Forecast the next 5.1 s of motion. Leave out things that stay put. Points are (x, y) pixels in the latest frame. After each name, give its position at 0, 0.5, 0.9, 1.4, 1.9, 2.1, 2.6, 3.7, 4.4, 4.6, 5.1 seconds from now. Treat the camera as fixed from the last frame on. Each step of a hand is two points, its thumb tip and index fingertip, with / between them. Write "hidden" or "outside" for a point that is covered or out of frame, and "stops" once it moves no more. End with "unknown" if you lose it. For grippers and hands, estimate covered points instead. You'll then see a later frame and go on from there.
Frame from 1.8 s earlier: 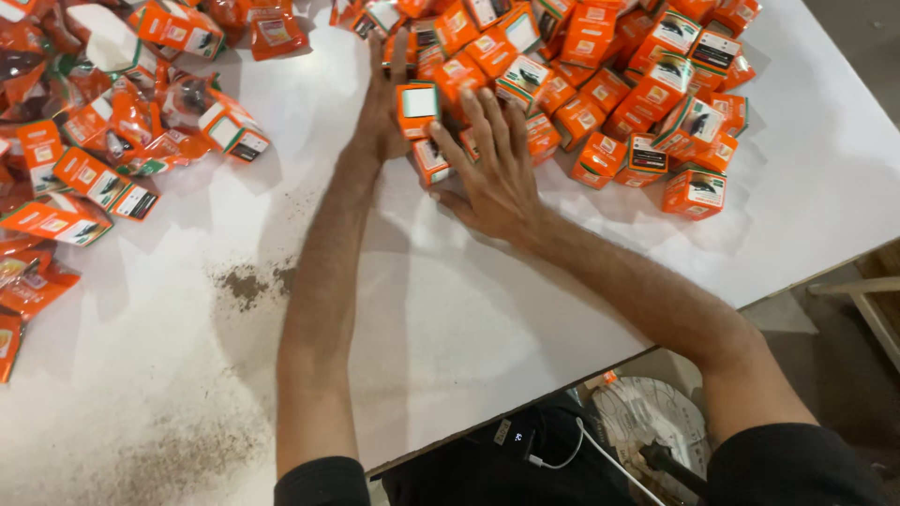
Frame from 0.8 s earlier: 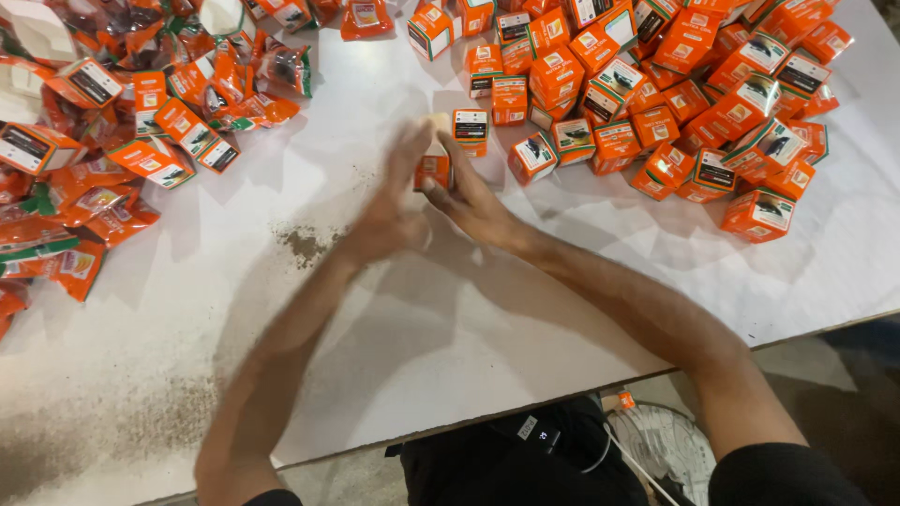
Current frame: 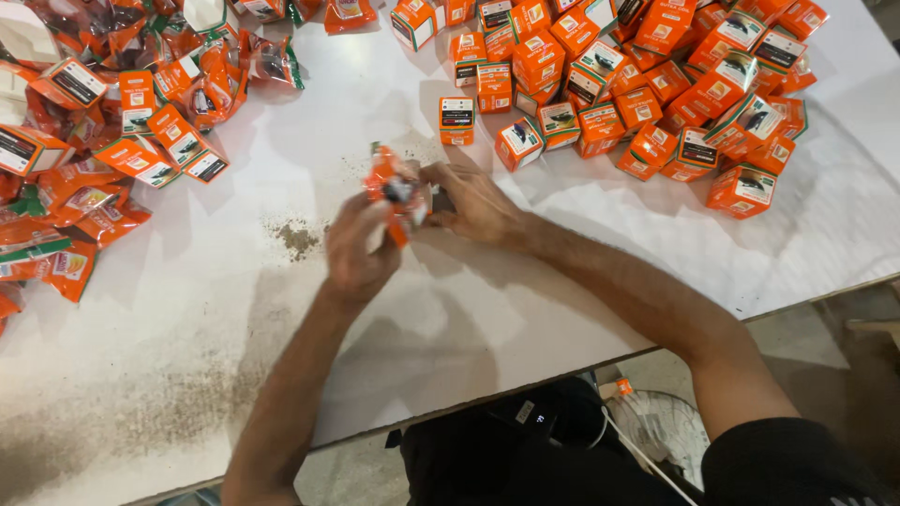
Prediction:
small orange carton: (426, 204) (421, 205) (410, 204) (408, 200) (414, 196) (418, 202) hidden hidden hidden hidden hidden
small orange carton: hidden hidden hidden hidden hidden hidden hidden (412, 176) (431, 197) stops
orange and green plastic packet: (394, 191) (414, 203) (407, 203) hidden hidden hidden hidden hidden hidden hidden hidden
orange and green plastic packet: hidden hidden hidden hidden hidden hidden hidden (364, 4) (407, 172) (410, 190) (403, 181)
left hand: (392, 207)/(375, 190) (413, 201)/(409, 191) (404, 187)/(399, 178) (396, 186)/(400, 175) (409, 210)/(407, 196) (411, 218)/(412, 209) (315, 101)/(297, 62) (372, 46)/outside (412, 202)/(409, 184) (419, 204)/(404, 173) (418, 190)/(409, 178)
right hand: (435, 221)/(423, 178) (427, 225)/(408, 172) (428, 222)/(420, 173) (426, 222)/(410, 188) (422, 220)/(420, 178) (428, 220)/(418, 191) (430, 172)/(432, 121) (413, 207)/(416, 152) (421, 213)/(420, 179) (424, 213)/(417, 170) (423, 217)/(419, 163)

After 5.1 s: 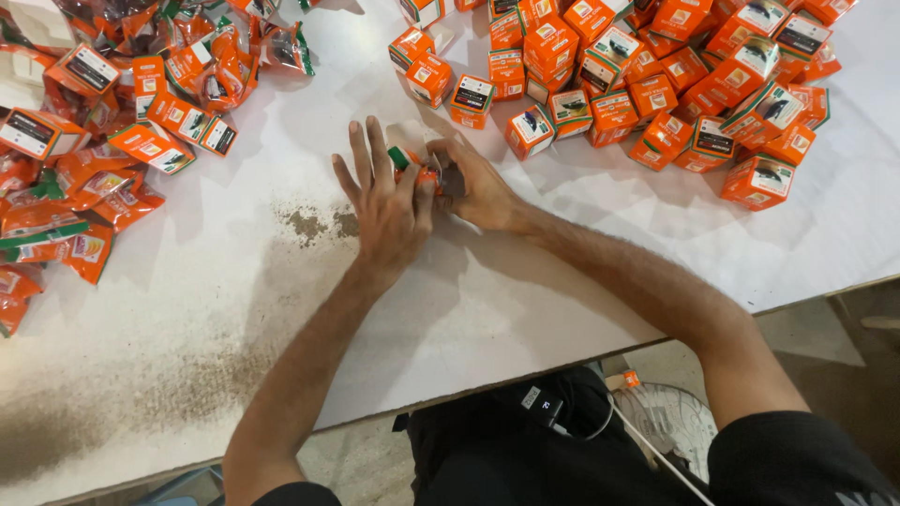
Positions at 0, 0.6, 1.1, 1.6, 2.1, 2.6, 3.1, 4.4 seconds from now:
small orange carton: (440, 180) (421, 175) (416, 182) (424, 187) (430, 187) (506, 23) hidden hidden
left hand: (428, 178)/(419, 166) (417, 164)/(418, 160) (408, 183)/(418, 160) (414, 192)/(421, 170) (418, 205)/(424, 190) (173, 152)/(122, 113) (367, 88)/(373, 93) (418, 181)/(416, 169)
right hand: (433, 205)/(429, 151) (426, 206)/(430, 147) (432, 207)/(421, 173) (426, 210)/(434, 160) (437, 208)/(429, 169) (436, 169)/(439, 118) (426, 196)/(435, 135) (438, 202)/(427, 149)

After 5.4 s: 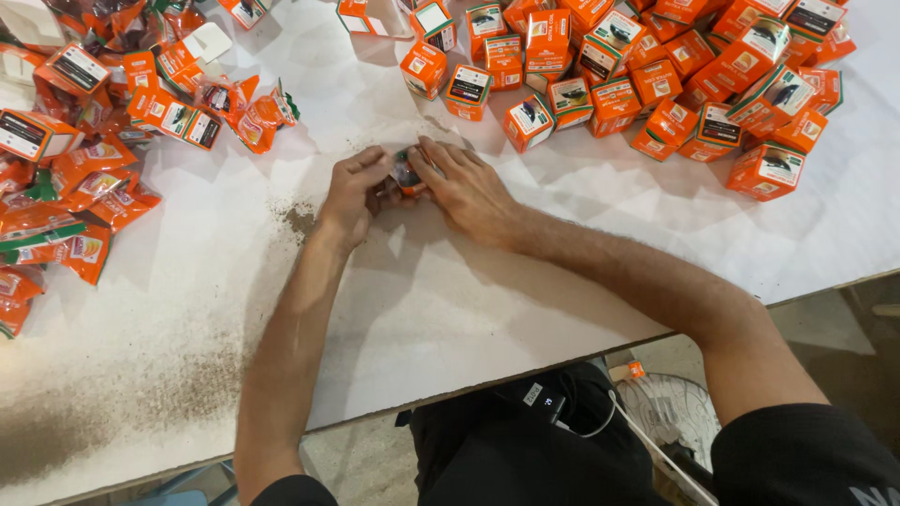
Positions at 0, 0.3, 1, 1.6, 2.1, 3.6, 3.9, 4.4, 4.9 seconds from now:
small orange carton: (408, 179) (412, 174) (426, 170) (424, 170) (429, 178) hidden hidden hidden hidden
orange and green plastic packet: (266, 118) (266, 118) (266, 118) (266, 118) (266, 118) (276, 112) (356, 158) (412, 171) (402, 170)
left hand: (389, 159)/(398, 159) (407, 159)/(410, 147) (417, 187)/(413, 182) (419, 187)/(418, 171) (419, 187)/(416, 175) (287, 131)/(280, 88) (367, 175)/(352, 148) (418, 186)/(402, 177) (406, 161)/(404, 149)
right hand: (428, 196)/(414, 152) (435, 198)/(416, 153) (436, 198)/(430, 155) (443, 201)/(425, 168) (437, 198)/(429, 162) (424, 197)/(414, 145) (427, 200)/(419, 151) stops

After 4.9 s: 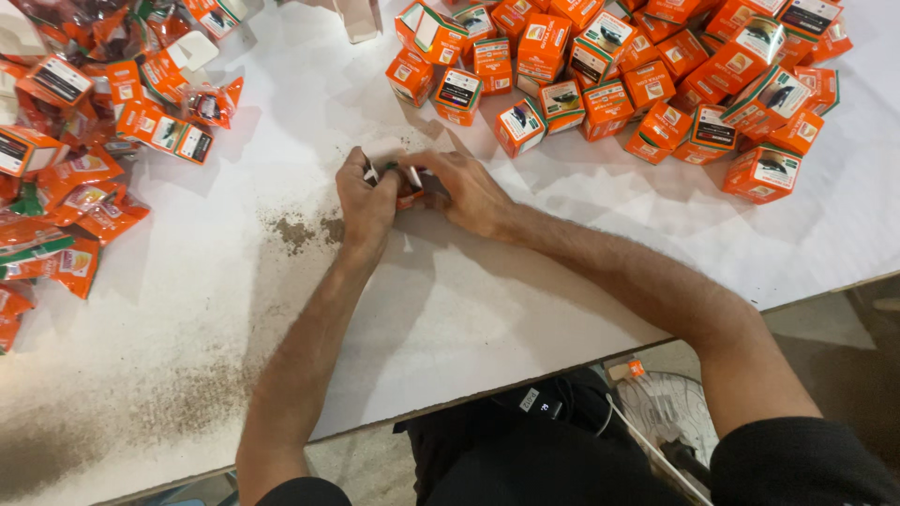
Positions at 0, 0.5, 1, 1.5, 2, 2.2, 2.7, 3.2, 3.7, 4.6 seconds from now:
small orange carton: (401, 186) (399, 181) (408, 179) (481, 62) hidden hidden hidden hidden hidden hidden
small orange carton: (359, 17) (359, 17) (359, 17) (359, 17) outside (417, 166) (400, 172) (411, 178) (423, 185) (403, 182)
orange and green plastic packet: (212, 104) (212, 104) (212, 104) (212, 104) (212, 104) (212, 104) (290, 112) (360, 169) (411, 183) hidden
left hand: (396, 165)/(395, 153) (394, 175)/(394, 167) (405, 195)/(400, 182) (354, 140)/(342, 112) (353, 13)/outside (383, 148)/(386, 135) (297, 130)/(288, 97) (368, 177)/(359, 157) (411, 184)/(404, 169) (395, 170)/(397, 162)
right hand: (433, 200)/(408, 160) (426, 200)/(410, 175) (424, 202)/(416, 165) (447, 122)/(454, 96) (421, 187)/(432, 121) (416, 188)/(420, 120) (415, 190)/(404, 138) (422, 200)/(411, 156) (425, 204)/(411, 158) (431, 202)/(408, 168)

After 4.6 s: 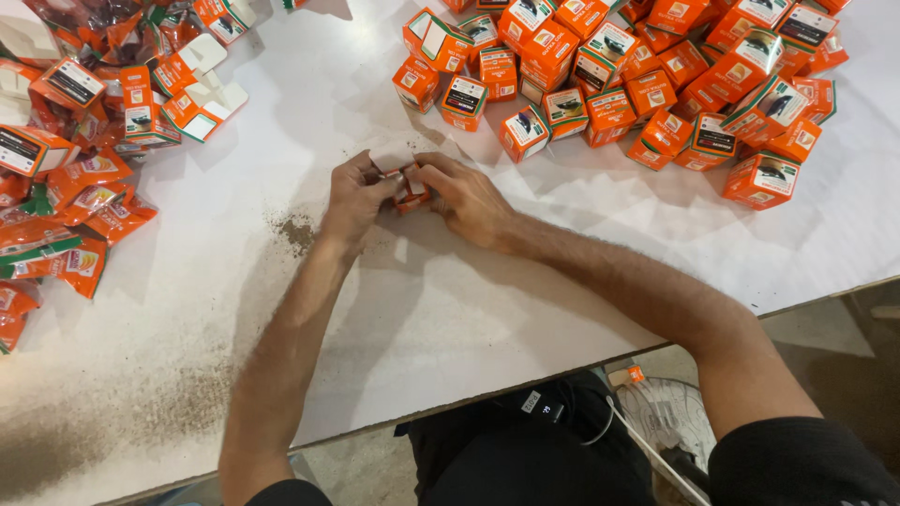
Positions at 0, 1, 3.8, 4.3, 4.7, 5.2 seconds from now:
small orange carton: (408, 187) (429, 129) hidden hidden hidden hidden
small orange carton: hidden hidden (420, 219) (420, 174) (408, 174) (395, 185)
left hand: (400, 175)/(401, 167) (359, 184)/(344, 147) unknown
right hand: (434, 206)/(412, 173) (445, 159)/(438, 141) (418, 249)/(419, 186) (413, 206)/(427, 156) (409, 201)/(413, 147) (397, 212)/(395, 161)

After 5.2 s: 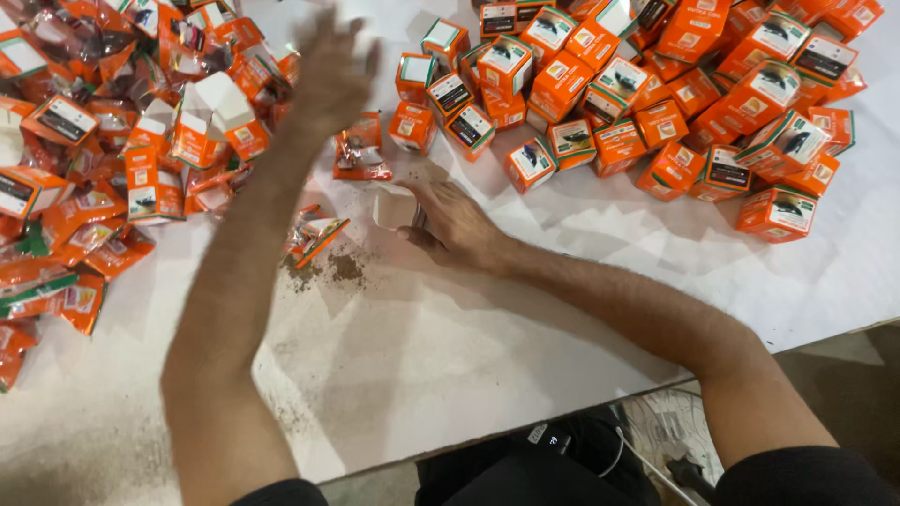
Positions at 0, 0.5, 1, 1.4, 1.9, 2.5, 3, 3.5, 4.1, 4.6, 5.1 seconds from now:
small orange carton: (398, 209) (397, 200) (419, 205) (430, 214) (427, 218) (413, 220) (422, 217) (418, 218) hidden hidden hidden
small orange carton: hidden hidden hidden hidden hidden hidden (323, 187) (323, 187) (372, 150) (419, 232) (420, 249)
orange and green plastic packet: (361, 150) (361, 150) (354, 147) (424, 235) (414, 233) hidden hidden hidden hidden hidden hidden
orange and green plastic packet: (314, 233) (314, 233) (314, 233) (314, 233) (314, 233) (314, 233) (314, 233) (314, 233) (314, 233) (322, 223) (350, 257)
orange carton with black label: (470, 131) (488, 143) stops
left hand: (395, 47)/(373, 22) (451, 13)/outside (357, 142)/(353, 107) (411, 229)/(409, 191) (408, 219)/(402, 198) (396, 207)/(404, 205) (420, 236)/(413, 215) (412, 252)/(412, 229) (401, 154)/(369, 125) (349, 234)/(327, 189) (364, 254)/(357, 214)
right hand: (400, 236)/(398, 185) (396, 231)/(405, 176) (437, 221)/(423, 176) (449, 224)/(425, 180) (440, 239)/(421, 184) (447, 238)/(416, 203) (436, 235)/(429, 192) (447, 231)/(421, 221) (439, 187)/(438, 155) (427, 226)/(427, 174) (433, 239)/(422, 189)

